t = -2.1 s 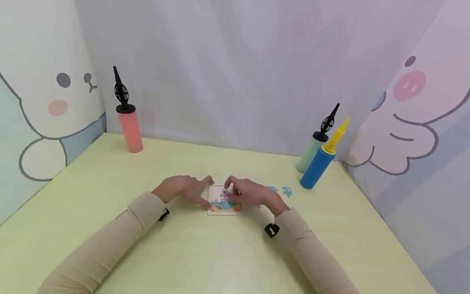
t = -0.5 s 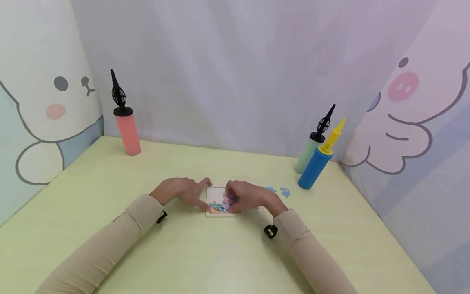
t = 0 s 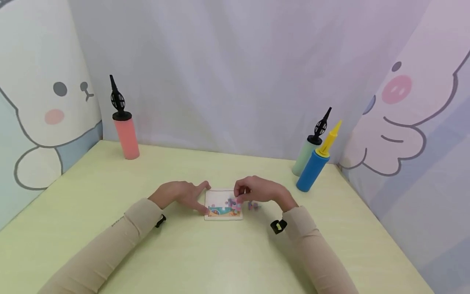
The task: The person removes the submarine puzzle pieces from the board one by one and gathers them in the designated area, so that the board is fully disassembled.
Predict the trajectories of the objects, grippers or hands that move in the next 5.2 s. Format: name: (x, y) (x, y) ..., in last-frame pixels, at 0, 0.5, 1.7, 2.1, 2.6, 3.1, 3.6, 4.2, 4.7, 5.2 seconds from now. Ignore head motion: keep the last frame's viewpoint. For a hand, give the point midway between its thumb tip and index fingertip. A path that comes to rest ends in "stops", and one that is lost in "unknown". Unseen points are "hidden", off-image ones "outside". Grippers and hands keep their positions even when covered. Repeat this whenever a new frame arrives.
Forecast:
pink puzzle piece: (231, 202) (258, 201) (271, 205) stops
purple and blue puzzle piece: (236, 207) (236, 207) (236, 207) (236, 207) (232, 202) (238, 198) (268, 192) (286, 204) stops
right hand: (238, 202) (260, 197) (263, 199) (240, 204) (236, 206) (242, 198) (274, 192) (291, 202) (290, 202) (263, 190)

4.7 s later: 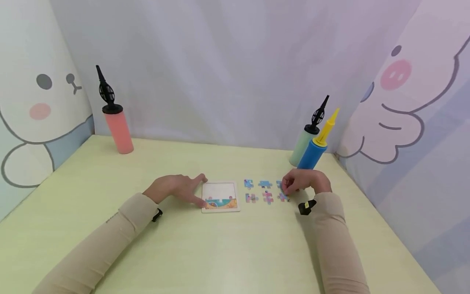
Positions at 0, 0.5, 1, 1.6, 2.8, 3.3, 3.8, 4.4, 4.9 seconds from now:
orange and teal puzzle piece: (211, 204) (211, 204) (211, 204) (210, 203) (213, 201) (242, 207) (253, 213) stops
right hand: (287, 193) (260, 182) (222, 195) (212, 206) (212, 199) (242, 204) (251, 209) (239, 206) (225, 208)

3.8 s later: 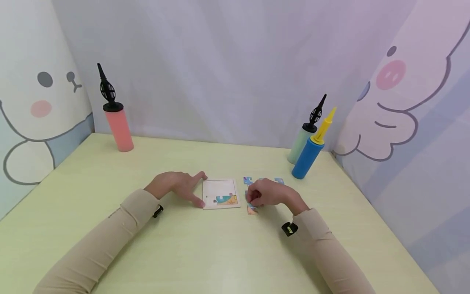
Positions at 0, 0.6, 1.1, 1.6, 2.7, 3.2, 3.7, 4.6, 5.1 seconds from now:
teal puzzle piece: (222, 200) (222, 200) (221, 201) (221, 200) (261, 204) (270, 208) stops
right hand: (251, 205) (239, 203) (225, 205) (225, 201) (265, 203) (274, 207) (259, 203) (230, 204) (237, 197)

